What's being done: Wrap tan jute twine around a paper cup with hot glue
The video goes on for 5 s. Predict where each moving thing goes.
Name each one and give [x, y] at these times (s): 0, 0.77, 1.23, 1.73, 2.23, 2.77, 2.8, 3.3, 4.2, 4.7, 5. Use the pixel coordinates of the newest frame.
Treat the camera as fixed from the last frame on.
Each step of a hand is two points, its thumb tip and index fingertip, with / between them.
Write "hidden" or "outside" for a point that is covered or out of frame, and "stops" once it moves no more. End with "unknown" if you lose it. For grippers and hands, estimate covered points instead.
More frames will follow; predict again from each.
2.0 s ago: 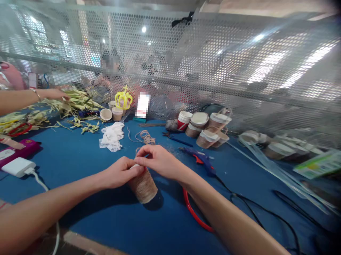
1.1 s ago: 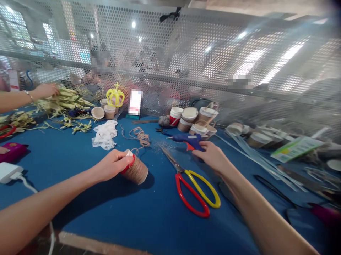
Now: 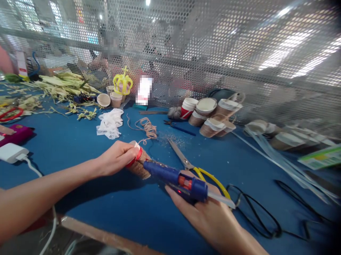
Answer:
blue hot glue gun: [178, 181] [180, 179] [182, 178] [183, 180] [185, 176] [179, 182] [181, 180] [183, 166] [179, 181] [181, 164] [184, 171]
left hand: [140, 151]/[151, 164] [139, 151]/[148, 165] [141, 152]/[145, 165] [140, 154]/[138, 168] [139, 153]/[131, 169] [140, 153]/[146, 167] [139, 152]/[144, 167] [138, 154]/[127, 166] [139, 152]/[147, 166] [138, 154]/[127, 167] [137, 154]/[133, 168]
right hand: [169, 184]/[166, 184] [170, 185]/[167, 184] [172, 182]/[168, 185] [176, 181]/[171, 189] [176, 180]/[170, 185] [172, 185]/[169, 190] [172, 183]/[169, 189] [173, 172]/[172, 181] [173, 184]/[167, 190] [171, 172]/[171, 179] [173, 178]/[173, 187]

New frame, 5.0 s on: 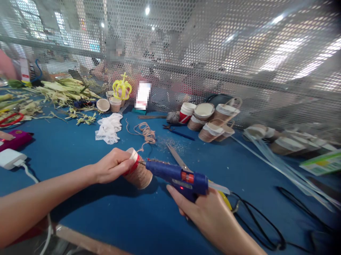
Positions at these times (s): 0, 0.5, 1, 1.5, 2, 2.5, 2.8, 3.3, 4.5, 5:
twine-wrapped red and white paper cup: [139, 173] [136, 172] [139, 172] [139, 173] [139, 173] [140, 173] [140, 173] [140, 178] [140, 183] [140, 183]
blue hot glue gun: [180, 178] [173, 191] [178, 170] [193, 157] [201, 148] [199, 153] stops
left hand: [134, 159]/[130, 174] [137, 158]/[145, 174] [134, 160]/[125, 173] [134, 160]/[123, 172] [132, 160]/[121, 172] [134, 162]/[123, 174] [134, 163]/[122, 174] [137, 155]/[126, 171] [136, 159]/[121, 175] [135, 161]/[119, 175]
right hand: [170, 185]/[170, 195] [168, 193]/[163, 197] [169, 179]/[169, 183] [180, 167]/[186, 180] [196, 147]/[197, 153] [148, 146]/[143, 163] [137, 145]/[136, 149] [151, 146]/[149, 149] [145, 152]/[144, 158] [141, 157]/[141, 163]

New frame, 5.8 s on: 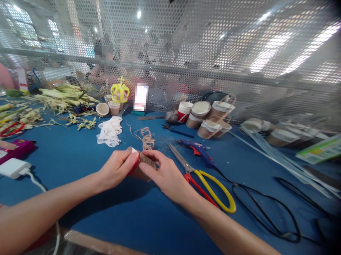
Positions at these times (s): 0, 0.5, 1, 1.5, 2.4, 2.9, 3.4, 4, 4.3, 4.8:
twine-wrapped red and white paper cup: [140, 165] [141, 165] [141, 165] [145, 165] [148, 164] [148, 164] [147, 167] [147, 166] [147, 163] [156, 186]
tan jute twine: [147, 138] [147, 138] [147, 138] [147, 138] [147, 138] [147, 138] [147, 138] [147, 138] [147, 138] [141, 131]
left hand: [138, 153]/[131, 168] [138, 154]/[131, 171] [138, 153]/[132, 170] [136, 156]/[139, 169] [142, 168]/[146, 164] [140, 169]/[146, 164] [142, 163]/[147, 163] [140, 170]/[148, 163] [140, 172]/[147, 167] [141, 190]/[152, 190]
right hand: [141, 163]/[141, 153] [142, 164]/[140, 155] [140, 169]/[139, 155] [150, 152]/[143, 156] [146, 172]/[151, 155] [146, 173]/[151, 157] [146, 172]/[149, 158] [146, 172]/[150, 158] [146, 173]/[151, 156] [140, 124]/[135, 132]

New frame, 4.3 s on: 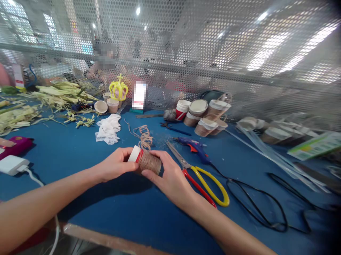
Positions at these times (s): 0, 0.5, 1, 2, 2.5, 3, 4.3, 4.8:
twine-wrapped red and white paper cup: [145, 160] [154, 181] [151, 172] [148, 168] stops
blue hot glue gun: [196, 147] [196, 147] [196, 147] [192, 149] [182, 168] [182, 172] [187, 167] [187, 169]
tan jute twine: [144, 136] [139, 129] [141, 126] stops
left hand: [138, 169]/[145, 163] [139, 185]/[149, 185] [143, 177]/[152, 170] [141, 174]/[150, 168] [143, 172]/[153, 164] [144, 174]/[151, 164] [141, 176]/[149, 167] [140, 177]/[151, 166]
right hand: [144, 169]/[149, 153] [138, 122]/[134, 130] [162, 124]/[164, 130] [184, 160]/[185, 165] [176, 174]/[177, 180] [179, 177]/[177, 180] [182, 173]/[183, 183] [180, 175]/[181, 183]

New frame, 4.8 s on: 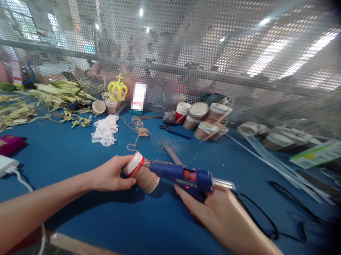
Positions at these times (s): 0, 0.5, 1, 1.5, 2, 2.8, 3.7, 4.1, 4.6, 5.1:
blue hot glue gun: [184, 176] [185, 173] [176, 188] [185, 172] [179, 182] [185, 168] [185, 170] [184, 167] [193, 139] [185, 143]
left hand: [134, 181]/[147, 171] [133, 182]/[145, 172] [134, 181]/[147, 171] [133, 181]/[144, 170] [132, 181]/[147, 171] [133, 182]/[142, 174] [132, 183]/[143, 173] [132, 182]/[142, 175] stops
right hand: [177, 182]/[178, 190] [177, 178]/[178, 188] [176, 191]/[171, 193] [181, 176]/[178, 186] [174, 188]/[173, 193] [175, 180]/[184, 191] [174, 182]/[190, 203] [174, 178]/[187, 194] [188, 146]/[192, 156] [181, 140]/[189, 152]

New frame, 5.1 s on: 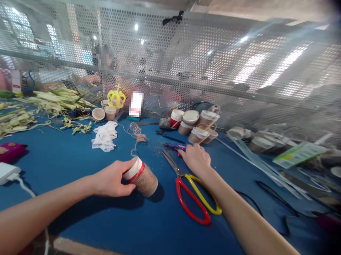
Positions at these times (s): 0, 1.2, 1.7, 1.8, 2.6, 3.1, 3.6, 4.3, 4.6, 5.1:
twine-wrapped red and white paper cup: [142, 178] [142, 179] [141, 178] [142, 179] [143, 181] [144, 180] [144, 163] [147, 171] stops
tan jute twine: [137, 133] [144, 140] stops
left hand: [135, 185]/[140, 178] [136, 184]/[141, 175] [134, 183]/[139, 175] [134, 184]/[139, 176] [133, 186]/[138, 182] [133, 187]/[138, 180] [135, 167]/[138, 159] [126, 147]/[122, 159] [132, 155]/[132, 159] [128, 147]/[128, 164]
right hand: [176, 145]/[184, 155] [151, 150]/[149, 155] [151, 150]/[149, 157] [150, 150]/[148, 157] [144, 155]/[144, 163] [142, 155]/[142, 165] [145, 161]/[140, 158] [143, 184]/[147, 157] [145, 187]/[147, 159] [145, 187]/[148, 160]

